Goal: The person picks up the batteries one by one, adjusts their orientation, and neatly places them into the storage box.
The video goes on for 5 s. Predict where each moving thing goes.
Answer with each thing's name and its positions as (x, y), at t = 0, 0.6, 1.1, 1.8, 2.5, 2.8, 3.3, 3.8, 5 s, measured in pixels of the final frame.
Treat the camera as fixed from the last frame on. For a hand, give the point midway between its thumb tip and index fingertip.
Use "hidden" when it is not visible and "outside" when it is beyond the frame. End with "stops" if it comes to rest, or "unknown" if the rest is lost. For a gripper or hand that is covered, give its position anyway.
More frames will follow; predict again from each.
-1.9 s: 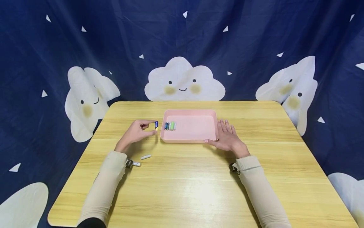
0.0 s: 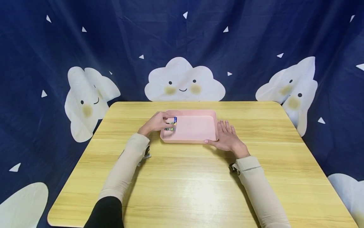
left hand: (174, 122) (175, 125) (176, 127) (176, 127) (169, 120) (161, 120) (147, 136) (143, 150) (146, 160)

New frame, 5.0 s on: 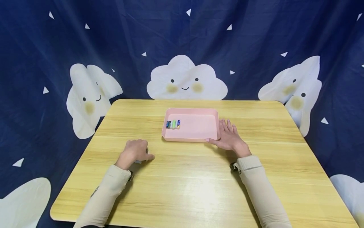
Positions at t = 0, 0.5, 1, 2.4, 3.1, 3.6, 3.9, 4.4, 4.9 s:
slim pale gray battery: hidden (148, 154) (150, 150) (167, 122) (177, 119) (179, 121) (180, 123) stops
left hand: (147, 158) (147, 158) (148, 155) (166, 123) (175, 121) (178, 122) (179, 123) stops

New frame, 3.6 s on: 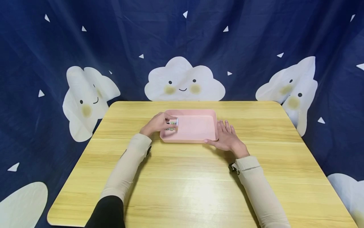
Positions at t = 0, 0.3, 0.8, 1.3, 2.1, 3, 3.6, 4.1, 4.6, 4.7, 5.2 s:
left hand: (176, 123) (177, 125) (178, 126) (179, 126) (178, 126) (158, 122) (141, 137) (132, 153) (133, 163) (134, 164) (134, 168)

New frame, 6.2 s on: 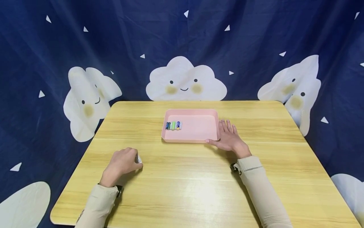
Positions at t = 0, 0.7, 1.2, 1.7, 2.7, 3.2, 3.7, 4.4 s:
white battery: (139, 159) (154, 145) (161, 136) (166, 128) (176, 121) (179, 122) (182, 124) (182, 124)
left hand: (136, 164) (153, 147) (160, 138) (165, 129) (175, 122) (178, 123) (181, 125) (182, 126)

